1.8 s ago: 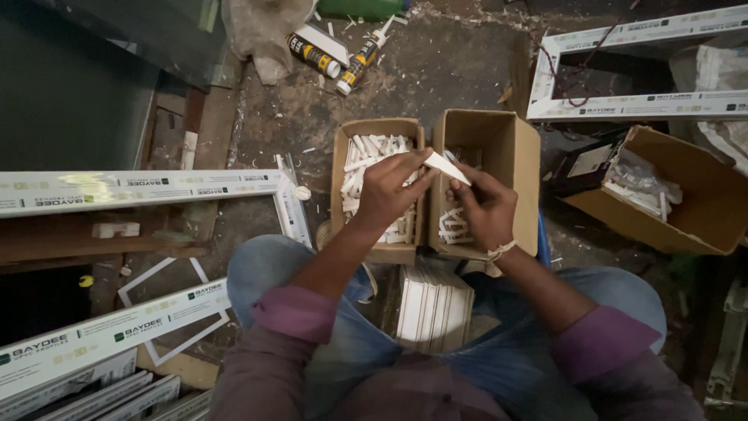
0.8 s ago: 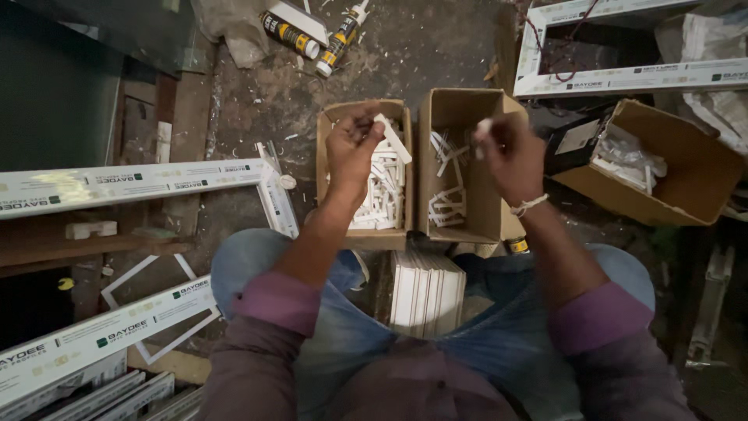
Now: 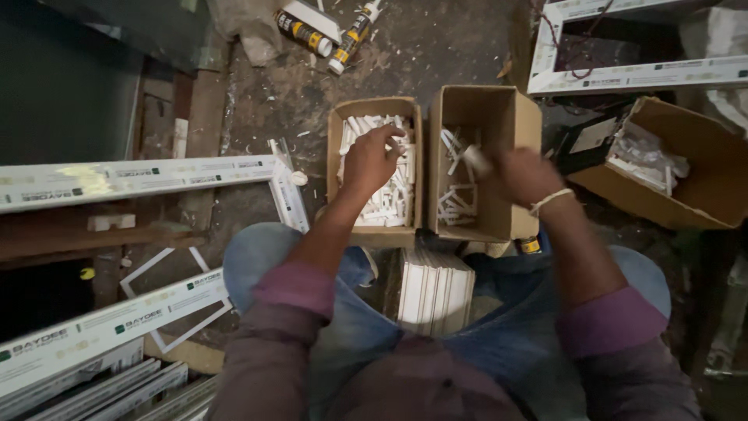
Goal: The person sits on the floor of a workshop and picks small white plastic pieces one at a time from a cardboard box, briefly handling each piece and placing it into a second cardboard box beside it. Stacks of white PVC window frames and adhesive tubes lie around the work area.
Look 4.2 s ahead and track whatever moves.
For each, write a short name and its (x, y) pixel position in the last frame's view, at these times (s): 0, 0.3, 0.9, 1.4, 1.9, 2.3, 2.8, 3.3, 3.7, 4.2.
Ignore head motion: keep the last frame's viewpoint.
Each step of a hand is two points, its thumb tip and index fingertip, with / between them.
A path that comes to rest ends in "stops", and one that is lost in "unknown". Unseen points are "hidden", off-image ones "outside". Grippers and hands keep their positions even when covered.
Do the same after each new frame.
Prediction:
small white plastic piece: hidden hidden hidden (429, 164) (440, 159) (433, 179) (393, 137) (405, 132) (441, 169) (476, 190)
thin white plastic strip: hidden hidden hidden hidden hidden hidden (505, 117) (487, 139) hidden hidden
small white plastic piece: hidden hidden hidden (422, 157) (410, 144) (417, 147) (342, 119) (352, 122) (403, 145) (410, 136)
left hand: (403, 148)/(405, 135) (373, 178)/(374, 177) (364, 191)/(367, 183) (430, 173)/(426, 156) (435, 158)/(423, 134) (445, 166)/(426, 131) (379, 114)/(364, 113) (392, 124)/(377, 116) (428, 164)/(416, 141) (414, 135)/(423, 138)
right hand: (484, 179)/(491, 163) (497, 135)/(512, 115) (476, 146)/(484, 128) (437, 172)/(437, 147) (458, 161)/(452, 142) (446, 169)/(450, 163) (530, 113)/(527, 117) (496, 141)/(501, 134) (465, 171)/(466, 159) (489, 197)/(491, 189)

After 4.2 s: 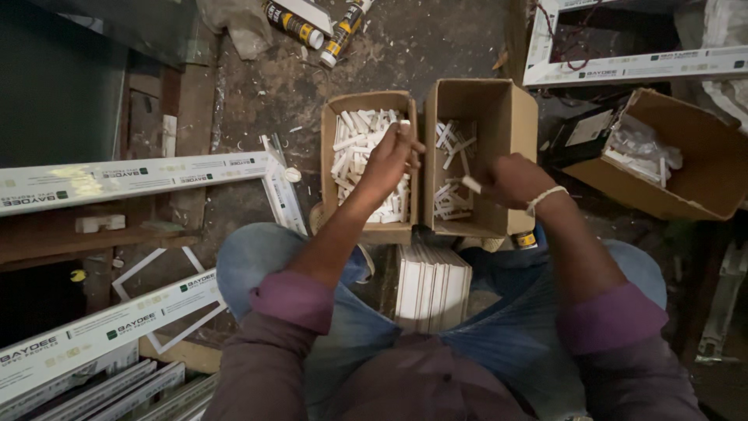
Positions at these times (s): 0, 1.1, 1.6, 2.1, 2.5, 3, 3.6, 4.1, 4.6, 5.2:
small white plastic piece: (404, 131) (431, 165) (431, 160) (445, 160) (446, 157) (456, 173) (457, 168) (437, 164) (431, 158) (434, 164)
left hand: (409, 130)/(418, 133) (430, 156)/(431, 143) (433, 151)/(429, 131) (441, 192)/(457, 117) (445, 202)/(448, 116) (450, 212)/(469, 146) (450, 212)/(484, 154) (434, 203)/(445, 118) (425, 193)/(438, 116) (428, 202)/(443, 117)
right hand: (486, 191)/(486, 184) (446, 164)/(445, 143) (440, 176)/(443, 162) (453, 171)/(449, 172) (452, 169)/(444, 166) (465, 185)/(449, 175) (441, 189)/(446, 153) (439, 171)/(440, 156) (437, 181)/(434, 190) (440, 192)/(439, 199)

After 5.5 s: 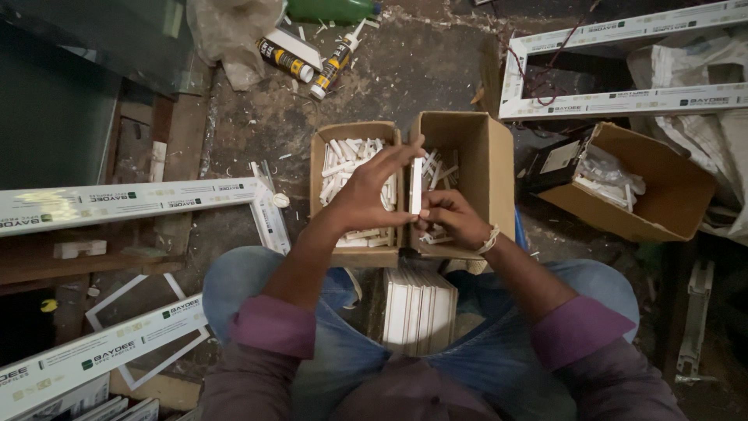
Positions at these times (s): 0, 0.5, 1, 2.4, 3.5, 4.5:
small white plastic piece: (416, 186) (411, 184) (399, 186) (416, 199) (416, 191) (420, 188)
left hand: (412, 221)/(425, 145) (409, 204)/(414, 149) (401, 198)/(403, 176) (413, 188)/(416, 195) (417, 182)/(422, 165) (418, 185)/(427, 165)
right hand: (422, 213)/(420, 222) (416, 198)/(406, 194) (410, 193)/(399, 193) (438, 181)/(424, 178) (422, 191)/(422, 181) (423, 196)/(425, 177)

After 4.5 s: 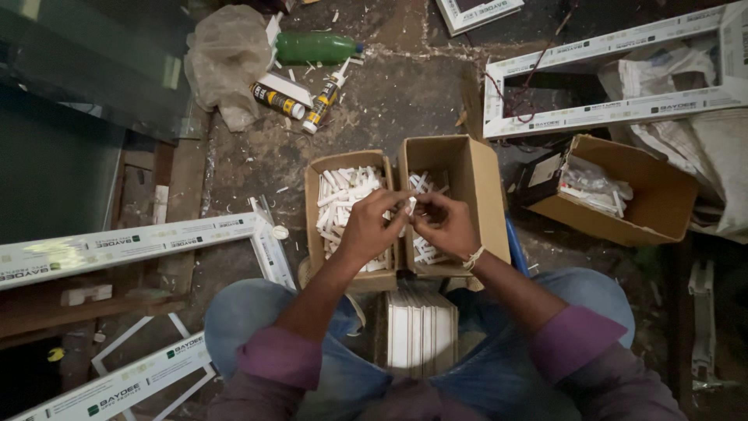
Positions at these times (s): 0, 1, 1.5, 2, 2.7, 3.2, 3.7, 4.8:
small white plastic piece: (409, 212) (403, 215) (408, 216) (408, 219) (404, 229) (406, 220) (406, 201) (410, 204)
left hand: (406, 210)/(412, 190) (405, 217)/(405, 198) (408, 221)/(408, 204) (416, 224)/(406, 210) (410, 217)/(405, 205) (400, 206)/(401, 197) (393, 196)/(396, 181) (404, 203)/(405, 186)
right hand: (413, 219)/(414, 201) (406, 224)/(408, 212) (405, 229)/(411, 217) (409, 231)/(416, 224) (409, 218)/(411, 217) (412, 211)/(409, 206) stops

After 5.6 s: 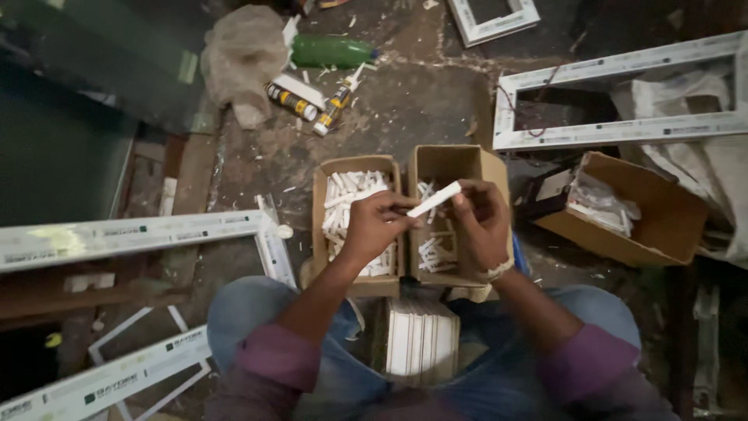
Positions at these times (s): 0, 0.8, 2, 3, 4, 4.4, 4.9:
small white plastic piece: (434, 200) (440, 217) (409, 224) (409, 212) (440, 189) (438, 198) (429, 200)
left hand: (415, 221)/(417, 203) (424, 238)/(419, 221) (394, 195)/(395, 192) (395, 192)/(401, 181) (423, 227)/(427, 205) (423, 223)/(423, 219) (405, 207)/(401, 203)
right hand: (458, 197)/(458, 187) (464, 198)/(457, 199) (418, 235)/(413, 232) (418, 238)/(418, 216) (441, 213)/(435, 205) (433, 222)/(433, 212) (428, 225)/(432, 210)

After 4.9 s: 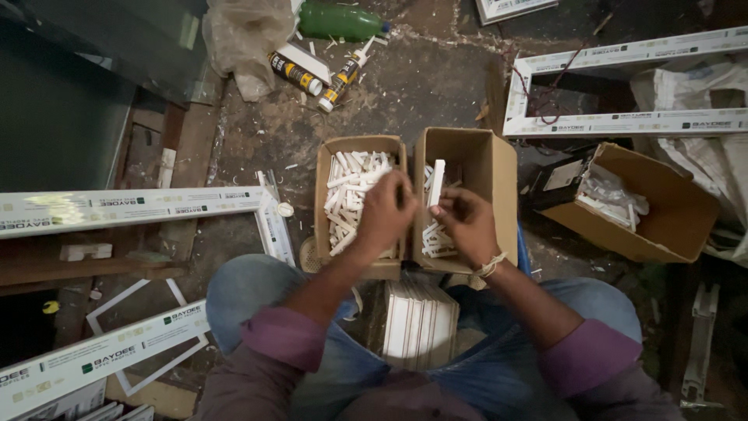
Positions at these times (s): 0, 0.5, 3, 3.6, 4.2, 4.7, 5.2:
small white plastic piece: (436, 185) (418, 190) (401, 175) (430, 185) (435, 195) (433, 203) (429, 209)
left hand: (411, 190)/(407, 186) (430, 204)/(430, 192) (409, 180)/(416, 179) (418, 200)/(422, 178) (430, 207)/(435, 188) (427, 206)/(438, 192) (427, 212)/(426, 206)
right hand: (433, 210)/(438, 195) (422, 216)/(419, 204) (618, 223)/(642, 192) (440, 186)/(441, 174) (447, 198)/(447, 178) (438, 212)/(442, 195) (440, 216)/(440, 197)

